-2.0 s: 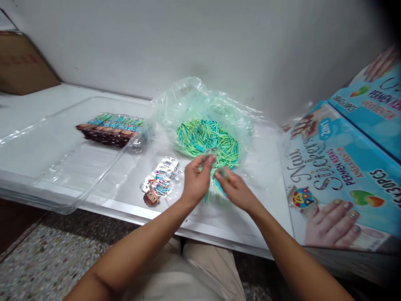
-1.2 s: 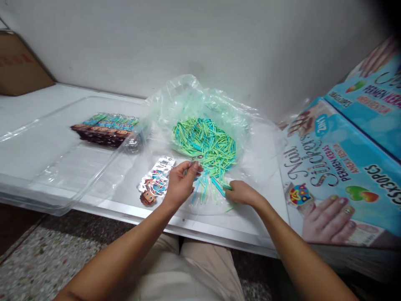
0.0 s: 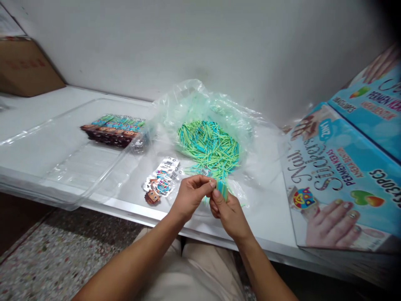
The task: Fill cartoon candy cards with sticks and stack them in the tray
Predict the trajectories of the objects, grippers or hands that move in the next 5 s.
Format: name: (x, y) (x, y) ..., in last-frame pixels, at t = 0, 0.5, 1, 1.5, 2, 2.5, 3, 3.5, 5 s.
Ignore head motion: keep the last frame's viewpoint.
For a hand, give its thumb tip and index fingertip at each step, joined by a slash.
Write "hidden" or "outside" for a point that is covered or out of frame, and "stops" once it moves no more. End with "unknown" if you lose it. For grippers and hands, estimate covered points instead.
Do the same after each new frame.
bunch of green and blue sticks: (220, 189) (219, 192) (220, 192) (219, 193) (221, 195) (223, 202) (223, 202) (224, 195) (226, 201)
left hand: (218, 183)/(216, 185) (211, 188)/(210, 188) (217, 191)/(215, 191) (219, 193)/(217, 192) (222, 196)/(222, 193) (218, 201)/(228, 196) (225, 202)/(229, 200) (215, 195)/(214, 198) (221, 197)/(227, 193)
right hand: (214, 190)/(210, 199) (213, 195)/(211, 206) (214, 198)/(213, 210) (212, 199)/(214, 212) (214, 200)/(215, 213) (213, 205)/(219, 222) (215, 206)/(219, 225) (219, 200)/(216, 211) (217, 203)/(220, 220)

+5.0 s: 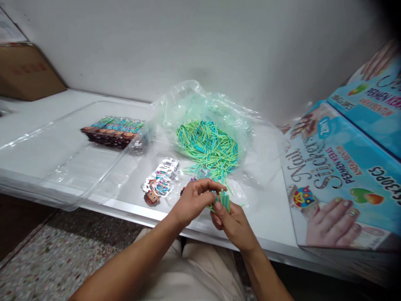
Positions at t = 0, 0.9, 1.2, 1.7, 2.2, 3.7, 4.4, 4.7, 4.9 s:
cartoon candy card pouch: (190, 181) (190, 181) (190, 181) (190, 181) (190, 181) (203, 193) (198, 191) (194, 195) (194, 194)
bunch of green and blue sticks: (223, 201) (220, 204) (218, 201) (221, 194) (227, 190) (229, 181) (223, 188) (217, 189) (217, 190)
left hand: (218, 196)/(224, 192) (219, 201)/(221, 200) (214, 200)/(223, 202) (220, 195)/(224, 194) (218, 189)/(221, 186) (212, 182)/(207, 185) (209, 192)/(206, 197) (211, 199)/(213, 200) (208, 198)/(207, 201)
right hand: (215, 202)/(218, 219) (211, 206)/(216, 223) (212, 204)/(215, 217) (225, 196)/(220, 190) (236, 195)/(234, 193) (225, 181)/(223, 187) (218, 196)/(214, 196) (214, 195)/(217, 202) (214, 198)/(209, 197)

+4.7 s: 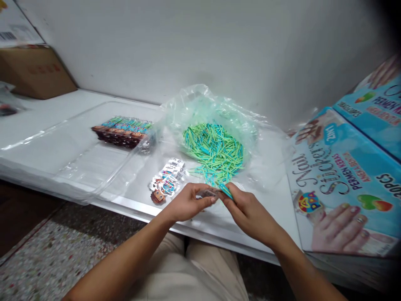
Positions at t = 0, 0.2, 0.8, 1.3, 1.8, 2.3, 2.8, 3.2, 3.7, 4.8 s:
cartoon candy card pouch: (207, 193) (206, 193) (209, 195) (216, 194) (202, 182) (197, 180) (133, 120) (134, 124) (142, 133) hidden
bunch of green and blue sticks: (225, 190) (225, 191) (222, 199) (219, 195) (202, 178) (199, 174) (135, 113) hidden hidden hidden
left hand: (220, 199)/(220, 201) (216, 199)/(214, 201) (210, 194)/(211, 196) (215, 200)/(218, 201) (206, 178)/(208, 174) (201, 175)/(201, 172) (140, 110)/(129, 98) (140, 112)/(131, 110) (146, 126)/(143, 127) (130, 93)/(124, 78)
right hand: (222, 196)/(225, 203) (222, 198)/(216, 198) (222, 208)/(213, 199) (202, 201)/(204, 167) (201, 204)/(199, 192) (199, 187)/(197, 186) (204, 181)/(203, 174) (204, 184)/(202, 183) (198, 184)/(195, 185) (186, 171)/(188, 176)

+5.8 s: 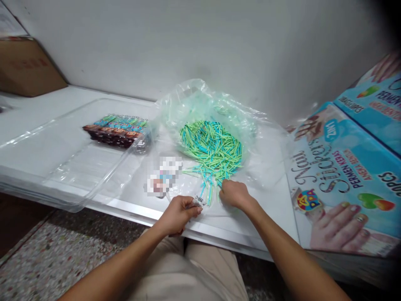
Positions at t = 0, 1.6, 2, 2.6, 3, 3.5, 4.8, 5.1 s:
cartoon candy card pouch: (197, 202) (200, 225) (200, 226) (200, 224) (198, 221) (230, 175) (209, 190) (204, 186)
bunch of green and blue sticks: (221, 182) (232, 185) (216, 187) (210, 191) (217, 191) hidden (227, 201) (223, 204)
left hand: (203, 209)/(197, 217) (195, 228)/(193, 232) (197, 229)/(194, 233) (197, 228)/(195, 232) (200, 216)/(200, 221) (235, 170)/(239, 173) (222, 196)/(219, 195) (217, 197)/(212, 199)
right hand: (225, 189)/(225, 190) (235, 188)/(236, 190) (219, 191)/(220, 192) (211, 194)/(214, 194) (219, 197)/(219, 198) (216, 195)/(210, 195) (217, 202)/(219, 214) (217, 203)/(218, 218)

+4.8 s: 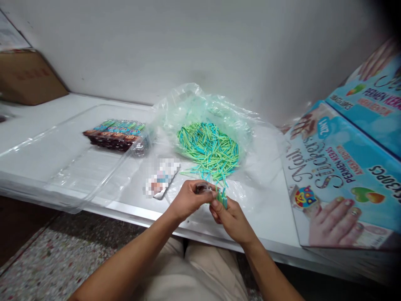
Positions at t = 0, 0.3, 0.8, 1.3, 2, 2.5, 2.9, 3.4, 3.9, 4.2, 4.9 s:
cartoon candy card pouch: (204, 189) (199, 185) (201, 186) (209, 195) (211, 195) (210, 195) (212, 207) (214, 200) (211, 175) (220, 177) (210, 174)
bunch of green and blue sticks: (222, 199) (219, 202) (219, 203) (220, 205) (223, 208) (221, 210) (222, 206) (218, 191) (239, 190) (222, 205) (215, 201)
left hand: (217, 194)/(214, 193) (212, 195)/(207, 197) (211, 200)/(209, 200) (218, 203)/(216, 202) (220, 207)/(220, 205) (215, 210)/(216, 208) (213, 210)/(219, 209) (220, 203)/(219, 210) (225, 177)/(214, 169) (232, 178)/(223, 172) (216, 172)/(211, 173)
right hand: (213, 200)/(215, 212) (213, 201)/(215, 216) (212, 205)/(214, 220) (211, 208)/(216, 224) (214, 212)/(221, 230) (211, 211)/(217, 225) (217, 209)/(213, 210) (222, 204)/(213, 190) (239, 194)/(233, 200) (216, 207)/(215, 213) (210, 203)/(213, 208)

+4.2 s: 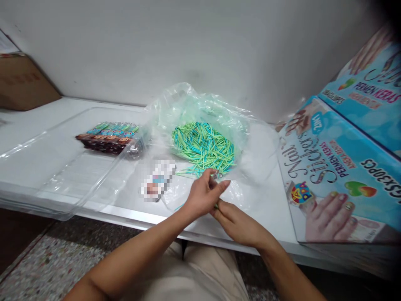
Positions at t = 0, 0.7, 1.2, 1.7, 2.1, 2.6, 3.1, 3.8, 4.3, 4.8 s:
cartoon candy card pouch: (214, 176) (204, 174) (197, 178) (198, 190) (204, 197) (199, 197) (186, 191) (187, 182) (146, 138) (162, 171)
bunch of green and blue sticks: (217, 205) (209, 201) (220, 194) (218, 188) (214, 197) (204, 193) (186, 184) (188, 172) (147, 131) (165, 167)
left hand: (226, 177)/(218, 172) (210, 172)/(205, 173) (200, 176)/(205, 177) (204, 192)/(202, 198) (198, 195)/(203, 195) (206, 199)/(203, 206) (196, 179)/(196, 178) (185, 172)/(186, 174) (142, 142)/(149, 138) (161, 167)/(168, 174)
right hand: (210, 207)/(210, 213) (205, 203)/(208, 209) (221, 186)/(210, 191) (216, 196)/(220, 200) (217, 203)/(220, 204) (203, 197)/(201, 179) (197, 180)/(200, 160) (188, 185)/(185, 189) (187, 180)/(185, 174) (174, 164)/(174, 143)

